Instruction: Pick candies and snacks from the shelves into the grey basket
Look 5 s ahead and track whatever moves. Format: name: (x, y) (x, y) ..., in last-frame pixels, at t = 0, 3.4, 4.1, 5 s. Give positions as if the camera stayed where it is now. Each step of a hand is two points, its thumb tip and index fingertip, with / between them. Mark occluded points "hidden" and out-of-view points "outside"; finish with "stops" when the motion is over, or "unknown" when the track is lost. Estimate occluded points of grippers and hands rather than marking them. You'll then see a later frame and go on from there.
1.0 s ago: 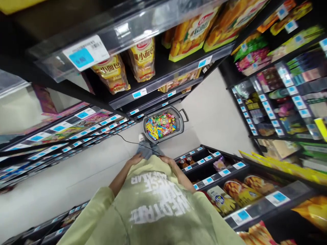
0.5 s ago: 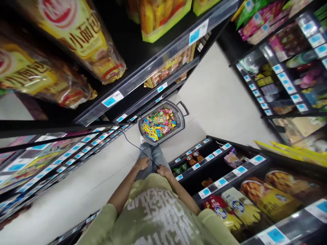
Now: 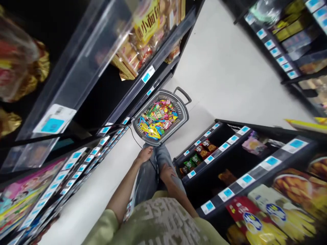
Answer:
left hand: (152, 150)/(154, 149) outside outside outside
right hand: (164, 172)/(166, 165) outside outside outside

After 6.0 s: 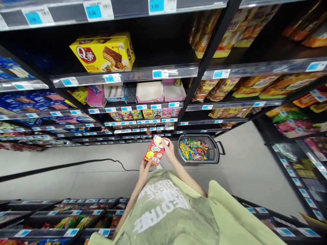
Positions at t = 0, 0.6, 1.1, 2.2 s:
right hand: (162, 140)/(163, 139) (169, 138)/(164, 139) (171, 139)/(165, 140) (167, 138)/(164, 140)

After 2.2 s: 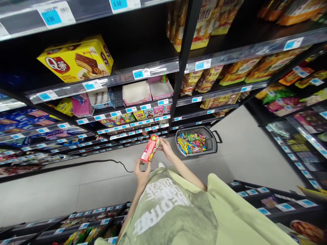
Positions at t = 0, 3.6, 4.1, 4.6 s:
red snack box: (150, 149) (154, 158) stops
left hand: (149, 162)/(144, 158) (154, 170)/(154, 165) (155, 169)/(156, 165) (151, 167)/(156, 163)
right hand: (160, 138)/(158, 140) (154, 147)/(149, 155) (156, 145)/(154, 152) unknown

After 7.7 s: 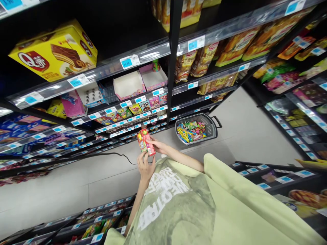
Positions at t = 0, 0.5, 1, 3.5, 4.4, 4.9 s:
red snack box: (146, 143) (142, 145) (145, 146) (145, 144) (148, 152) (151, 152)
left hand: (153, 156)/(149, 152) (143, 156)/(136, 154) (143, 156)/(139, 154) (145, 155)/(138, 149) (138, 158)/(151, 151) (144, 159)/(155, 153)
right hand: (146, 141)/(143, 136) (148, 135)/(146, 134) (150, 136)/(149, 139) (148, 134)/(152, 136) (150, 134)/(156, 138) (151, 135)/(157, 138)

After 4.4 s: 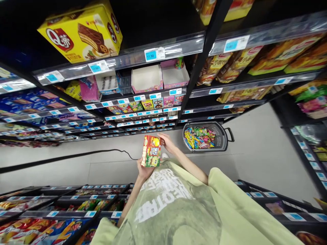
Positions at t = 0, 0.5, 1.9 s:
red snack box: (152, 151) (155, 152) (146, 142)
left hand: (142, 156)/(155, 150) (147, 157)/(159, 153) (136, 138)/(135, 134)
right hand: (158, 134)/(163, 139) (159, 135)/(164, 139) (149, 143)/(149, 136)

